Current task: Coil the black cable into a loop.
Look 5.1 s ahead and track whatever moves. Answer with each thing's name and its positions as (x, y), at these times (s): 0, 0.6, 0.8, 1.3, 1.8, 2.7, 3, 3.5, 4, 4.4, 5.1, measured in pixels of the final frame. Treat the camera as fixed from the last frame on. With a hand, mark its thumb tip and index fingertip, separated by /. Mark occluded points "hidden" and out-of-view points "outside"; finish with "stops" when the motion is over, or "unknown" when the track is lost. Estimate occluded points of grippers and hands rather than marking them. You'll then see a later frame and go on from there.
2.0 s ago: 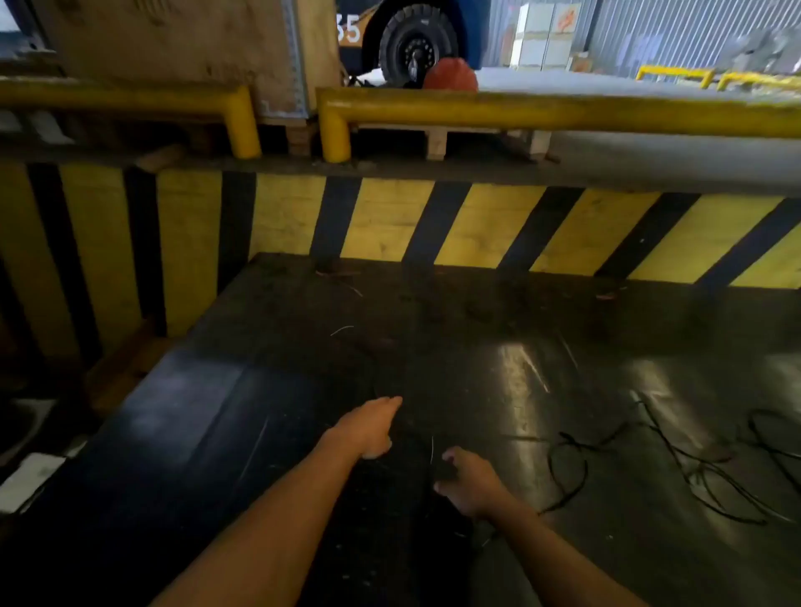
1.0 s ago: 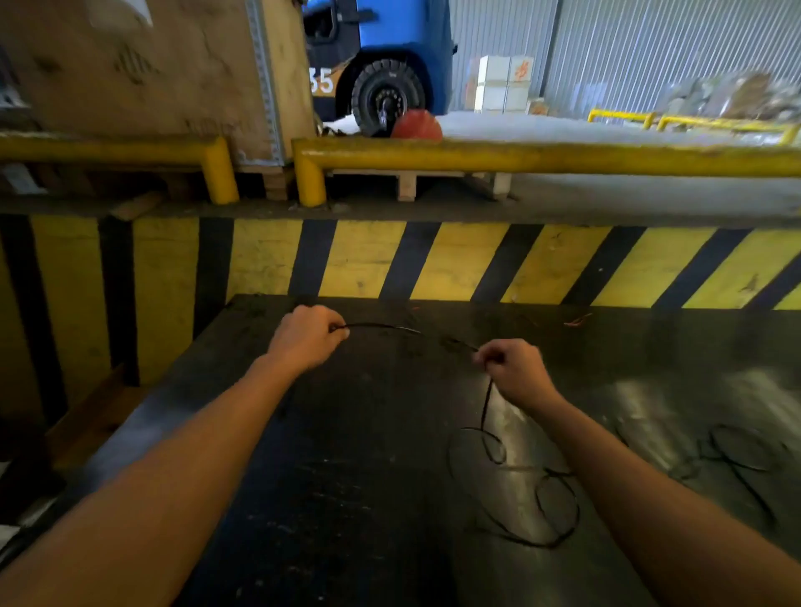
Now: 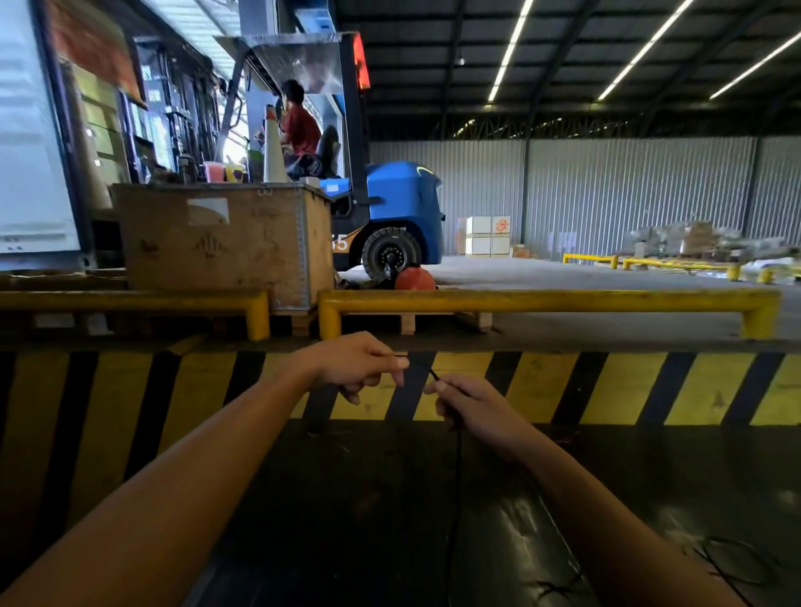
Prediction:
black cable: (457, 482) (385, 453) (408, 446) (422, 401) (400, 415) (404, 406) (410, 406) (385, 394) (413, 340) (402, 437) (393, 422)
left hand: (407, 359)/(402, 384) (421, 302)/(441, 297) (394, 369)/(399, 383) (434, 353)/(474, 352) (395, 369)/(415, 365) (407, 399)/(416, 417) (418, 367)/(454, 370) (395, 384)/(408, 390) (404, 310)/(426, 295) (418, 410)/(434, 419) (413, 392)/(430, 400)
right hand: (434, 381)/(421, 392) (378, 484)/(368, 500) (423, 457)/(416, 466) (433, 410)/(421, 417) (454, 400)/(455, 416) (446, 403)/(442, 414) (464, 381)/(457, 395) (432, 416)/(432, 427) (385, 471)/(380, 484) (449, 368)/(453, 375) (443, 366)/(449, 375)

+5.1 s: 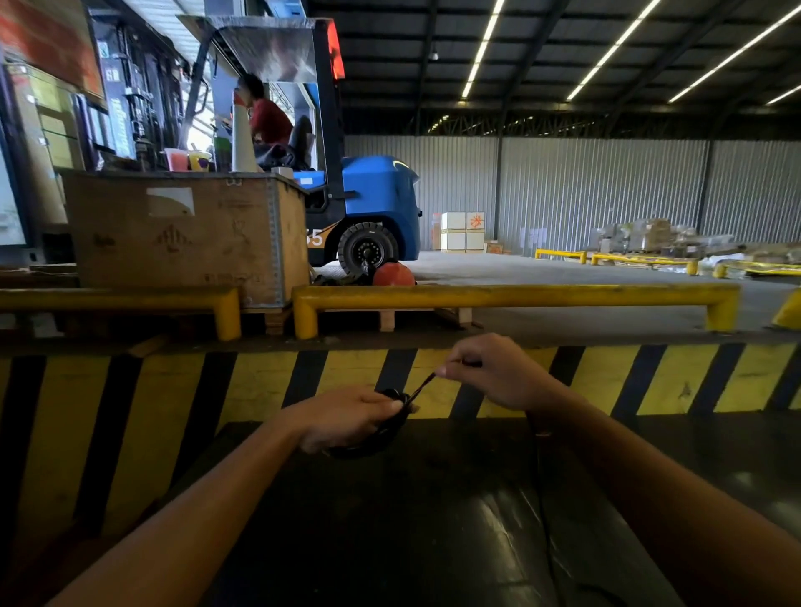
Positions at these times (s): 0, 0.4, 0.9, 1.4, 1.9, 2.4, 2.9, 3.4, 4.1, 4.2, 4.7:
black cable: (379, 428) (403, 324) (382, 419) (390, 346) (416, 390) (392, 367) (431, 384) (433, 390) (484, 470) (494, 481) (507, 568)
left hand: (401, 397)/(420, 404) (392, 284)/(426, 273) (404, 390)/(425, 396) (395, 315)/(419, 308) (433, 348)/(471, 354) (396, 336)/(412, 334) (437, 340)/(480, 342) (436, 337)/(450, 352) (495, 408)/(501, 446) (503, 408)/(507, 452) (488, 455)/(502, 506)
right hand: (434, 368)/(440, 377) (388, 430)/(382, 454) (444, 342)/(447, 352) (386, 433)/(382, 456) (464, 343)/(458, 358) (451, 389)/(443, 395) (460, 394)/(444, 389) (433, 427)/(424, 429) (507, 423)/(502, 394) (512, 438)/(492, 426) (526, 539)/(513, 553)

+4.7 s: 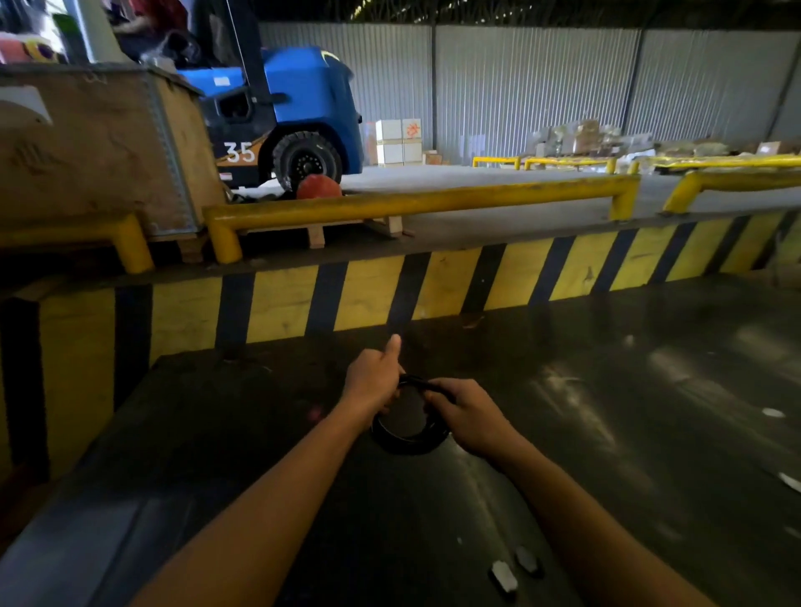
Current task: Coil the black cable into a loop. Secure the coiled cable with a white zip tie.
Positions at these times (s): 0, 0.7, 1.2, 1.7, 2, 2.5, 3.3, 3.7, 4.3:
black cable: (411, 417) (409, 603) (414, 552) (452, 399) (466, 361) (479, 336) (489, 323) (495, 323) (487, 328)
black tie strap with white tag: (503, 577) (512, 574) (468, 479) (511, 335) (530, 295) (565, 251) (553, 253) (558, 264) (544, 269)
left hand: (394, 333)/(409, 373) (421, 538)/(413, 563) (451, 504)/(447, 507) (472, 342)/(482, 355) (482, 301)/(495, 315) (494, 276)/(499, 296) (491, 227)/(485, 251) (497, 230)/(492, 270) (475, 235)/(479, 294)
right hand: (425, 393)/(413, 403) (503, 563)/(490, 555) (461, 476)/(454, 478) (471, 341)/(473, 331) (485, 316)/(474, 309) (530, 258)/(514, 259) (492, 274)/(478, 260) (498, 272)/(486, 276) (485, 304)/(472, 293)

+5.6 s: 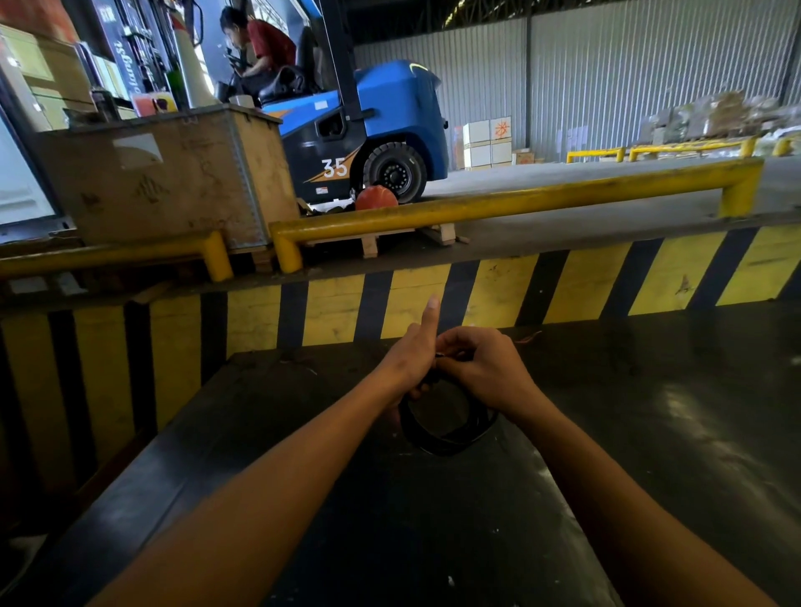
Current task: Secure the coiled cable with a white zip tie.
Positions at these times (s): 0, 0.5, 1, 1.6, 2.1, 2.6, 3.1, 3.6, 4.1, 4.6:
black cable: (447, 411) (443, 411) (455, 411) (433, 515) (425, 549) (454, 430) (457, 386) (447, 370) (444, 351) (444, 363)
black tie strap with white tag: hidden (433, 361) (470, 365) (455, 494) (447, 531) (485, 414) (490, 377) (470, 366) hidden hidden
black tie strap with white tag: hidden hidden outside outside (501, 580) (465, 379) (478, 330) (501, 321) (461, 348) (472, 360)
left hand: (438, 298)/(460, 355) (431, 304)/(444, 348) (441, 407)/(445, 399) (433, 496)/(425, 472) (426, 523)/(440, 504) (465, 393)/(477, 391) (472, 340)/(479, 352) (455, 328)/(465, 325) (441, 324)/(448, 307) (439, 323)/(443, 311)
right hand: (430, 359)/(427, 344) (427, 369)/(423, 362) (465, 370)/(461, 367) (497, 501)/(501, 509) (502, 572)/(502, 559) (472, 373)/(463, 367) (491, 321)/(481, 325) (499, 329)/(504, 304) (463, 355)/(460, 346) (447, 378)/(448, 349)

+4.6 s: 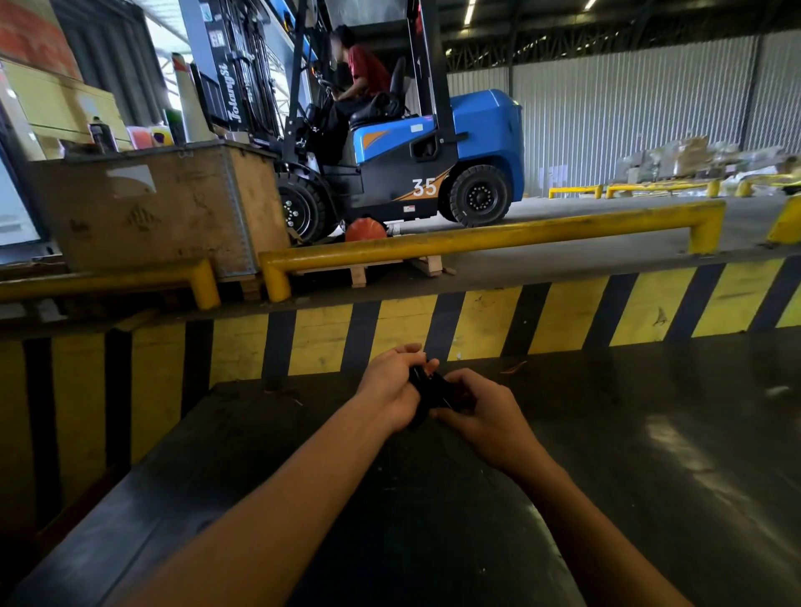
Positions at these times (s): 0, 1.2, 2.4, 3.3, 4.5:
black cable: (428, 395) (445, 400) (467, 424) (451, 576) (438, 596)
black tie strap with white tag: hidden (445, 446) (456, 473) outside outside
black tie strap with white tag: (453, 394) (467, 358) (500, 396) (486, 560) (475, 592)
left hand: (423, 356)/(427, 345) (462, 360)/(463, 365) (443, 410)/(452, 431) (430, 593)/(428, 562) outside/(402, 578)
right hand: (430, 411)/(432, 382) (467, 368)/(456, 348) (488, 388)/(485, 378) (474, 573)/(479, 560) outside/(478, 587)

